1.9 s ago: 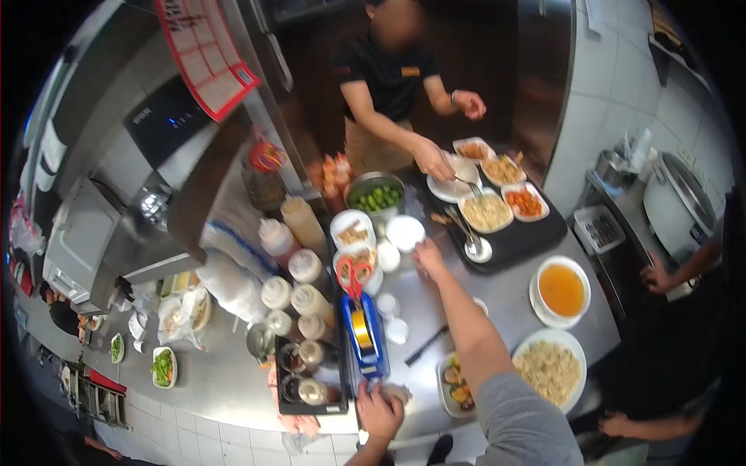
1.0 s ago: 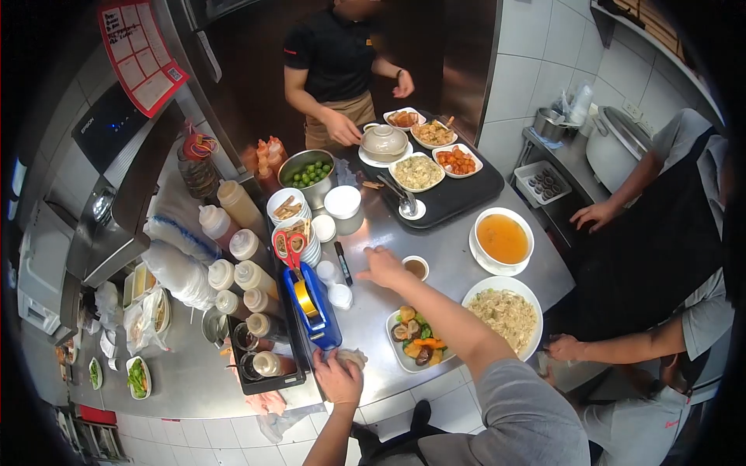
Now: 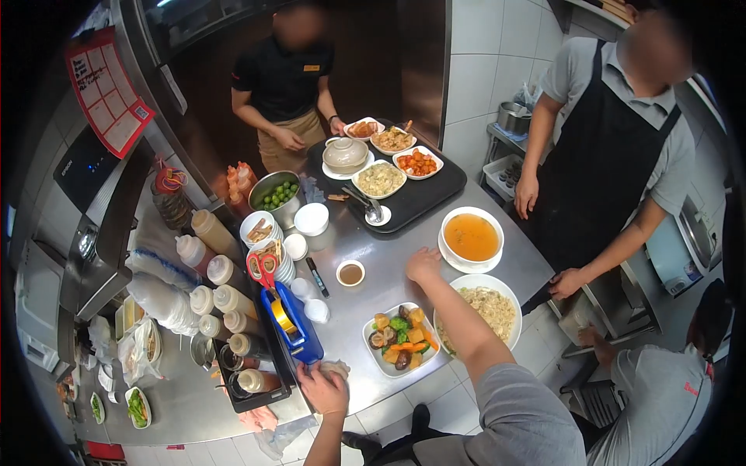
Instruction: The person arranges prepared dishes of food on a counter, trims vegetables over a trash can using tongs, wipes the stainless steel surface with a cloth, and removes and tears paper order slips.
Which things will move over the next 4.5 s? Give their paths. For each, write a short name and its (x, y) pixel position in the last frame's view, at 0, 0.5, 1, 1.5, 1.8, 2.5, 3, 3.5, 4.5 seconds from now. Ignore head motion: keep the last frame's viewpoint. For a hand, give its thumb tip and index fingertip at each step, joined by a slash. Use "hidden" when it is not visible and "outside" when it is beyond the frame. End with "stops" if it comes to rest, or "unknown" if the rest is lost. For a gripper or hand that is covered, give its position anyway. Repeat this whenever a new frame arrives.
bowl of orange soup on a saucer: (471, 238) (471, 238) (471, 236) (471, 215) stops
square dish of mixed vegetables: (400, 340) (400, 340) (400, 340) (400, 340) (400, 339) (399, 267) stops
large plate of fried rice: (479, 316) (479, 316) (479, 316) (479, 316) (479, 316) (475, 303) (448, 311) stops
square dish of green peppers: (138, 408) (138, 408) (138, 408) (138, 408) (138, 408) (138, 408) (138, 408) (137, 408) (180, 416)
small metal tongs: hidden hidden hidden hidden hidden hidden (210, 347) (210, 347) (189, 362)
left hand: (330, 374)/(317, 364) (329, 375)/(318, 365) (332, 377)/(320, 367) (354, 393)/(348, 382) (389, 378)/(379, 357) (393, 275)/(388, 260) unknown
right hand: (411, 261)/(425, 249) (509, 257)/(510, 255) (489, 262)/(488, 255) (484, 241)/(481, 236) (496, 253)/(489, 255) (516, 291)/(514, 283) unknown

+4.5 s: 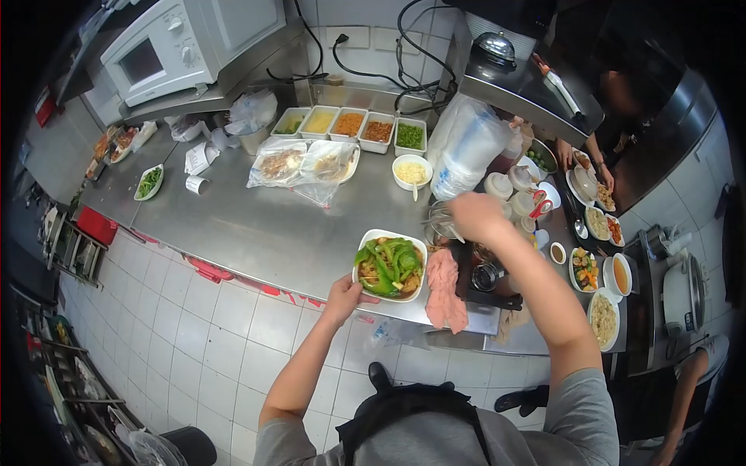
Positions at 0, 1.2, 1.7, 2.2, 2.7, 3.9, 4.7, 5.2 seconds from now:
square dish of green peppers: (390, 267) (400, 263) (402, 262) (397, 261) (358, 261) (373, 272) (398, 317) (548, 350)
small metal tongs: (441, 221) (398, 242) (406, 242) (454, 216) (452, 223) stops
pink cloth: (444, 291) (444, 291) (444, 291) (444, 291) (446, 307) (431, 283) (417, 262) (417, 277)
left hand: (360, 285)/(370, 277) (374, 281)/(384, 275) (375, 279)/(384, 275) (366, 276)/(375, 270) (320, 255)/(332, 248) (345, 250)/(355, 241) (361, 341)/(367, 310) (527, 362)/(530, 341)
right hand: (464, 222)/(458, 215) (416, 252)/(406, 240) (435, 250)/(423, 240) (474, 226)/(475, 223) (432, 266)/(434, 263) (408, 240)/(411, 235) (453, 303)/(429, 291) (599, 339)/(586, 327)

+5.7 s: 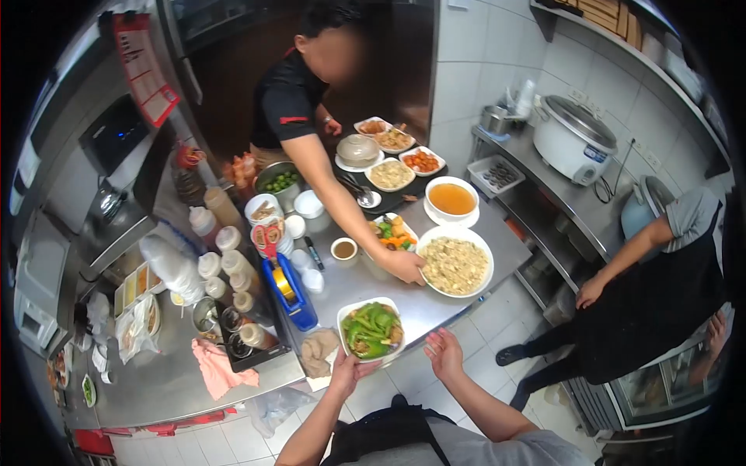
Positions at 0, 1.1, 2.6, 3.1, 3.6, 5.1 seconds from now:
square dish of green peppers: (371, 330) (376, 303) stops
curled paper order slip: (107, 377) (107, 377) (107, 377) (107, 377) hidden (87, 363)
left hand: (360, 359)/(357, 338) (344, 408)/(342, 394) unknown
right hand: (445, 332)/(440, 330) (437, 296)/(436, 293) unknown

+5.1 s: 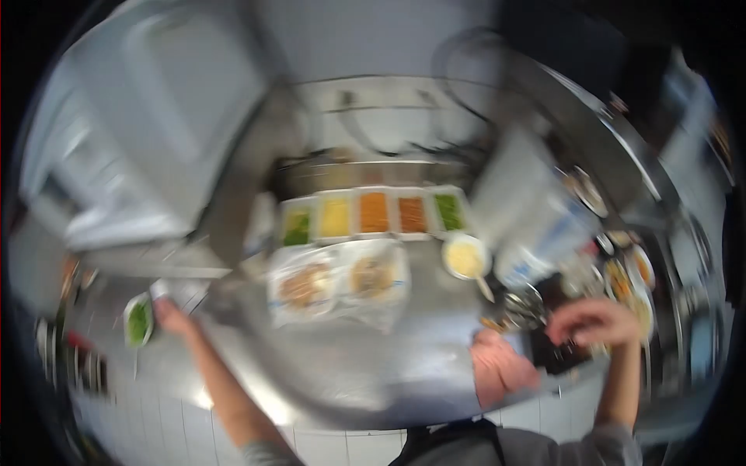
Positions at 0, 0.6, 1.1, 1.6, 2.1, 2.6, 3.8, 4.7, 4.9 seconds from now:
small metal tongs: (523, 310) (520, 307) (581, 313) (618, 315) (642, 316) (648, 312) stops
left hand: (163, 297)/(160, 296) (184, 284)/(176, 288) unknown
right hand: (576, 342)/(557, 323) (536, 318)/(538, 315) unknown

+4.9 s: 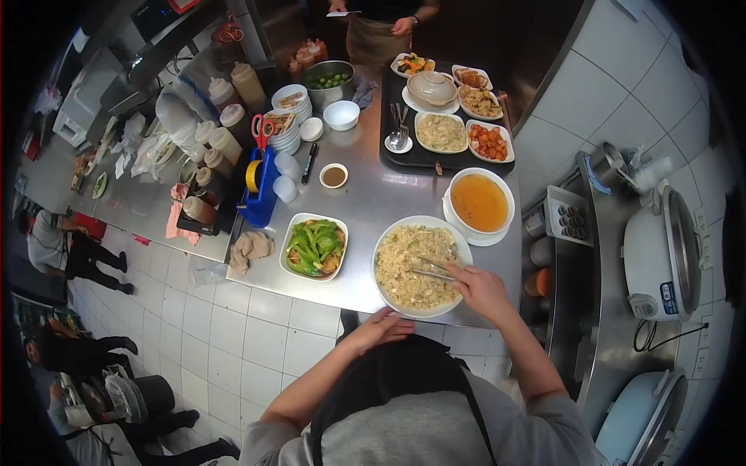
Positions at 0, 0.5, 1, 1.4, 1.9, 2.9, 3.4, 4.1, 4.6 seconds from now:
large plate of fried rice: (421, 266) (395, 237) (395, 228) stops
square dish of green peppers: (314, 247) (314, 247) (309, 237) (301, 226) stops
small metal tongs: (435, 270) (427, 259) (413, 256) (311, 253) (180, 171) hidden hidden (125, 172) (174, 170)
square dish of leafy greens: (99, 185) (99, 185) (99, 185) (99, 185) (99, 185) (99, 185) (99, 187) (119, 198) (122, 211)
left hand: (394, 311)/(401, 310) (368, 275)/(376, 276) (292, 254)/(285, 247) (285, 287)/(290, 279) (166, 342)/(171, 338) (101, 200)/(107, 199) (99, 195)/(100, 193) (114, 215)/(120, 205) (116, 230)/(124, 219)
right hand: (456, 285)/(449, 263) (438, 276)/(439, 264) (425, 275)/(425, 264) (330, 274)/(329, 259) (173, 172)/(180, 169) (185, 208)/(192, 200) (130, 209)/(131, 206) (117, 208)/(123, 208) (188, 174)/(195, 167)

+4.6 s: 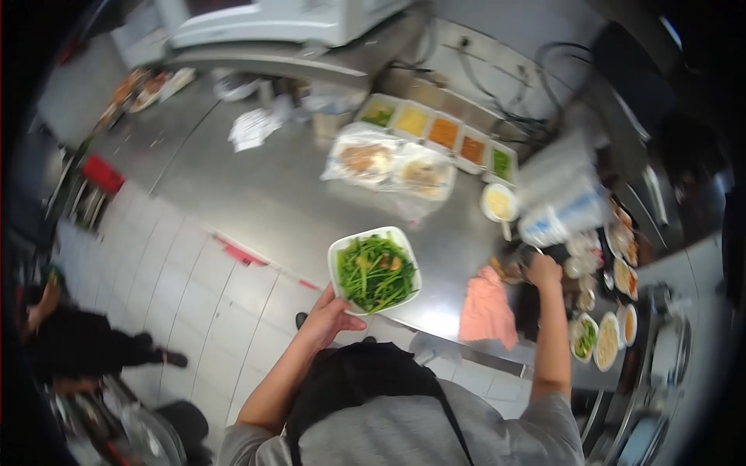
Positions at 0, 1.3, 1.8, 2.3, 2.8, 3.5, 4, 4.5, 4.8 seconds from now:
small metal tongs: (527, 261) (128, 423) (114, 433) (103, 461) (92, 453) hidden hidden hidden hidden
square dish of leafy greens: (374, 270) (156, 404) (139, 424) (125, 455) (106, 450) hidden hidden hidden hidden
left hand: (348, 305)/(350, 278) (170, 428)/(163, 409) (155, 442)/(150, 431) outside/(134, 461) (118, 462)/(116, 459) unknown
right hand: (527, 268)/(535, 263) (151, 391)/(143, 393) (125, 404)/(123, 410) (106, 438)/(106, 440) (97, 437)/(98, 441) unknown

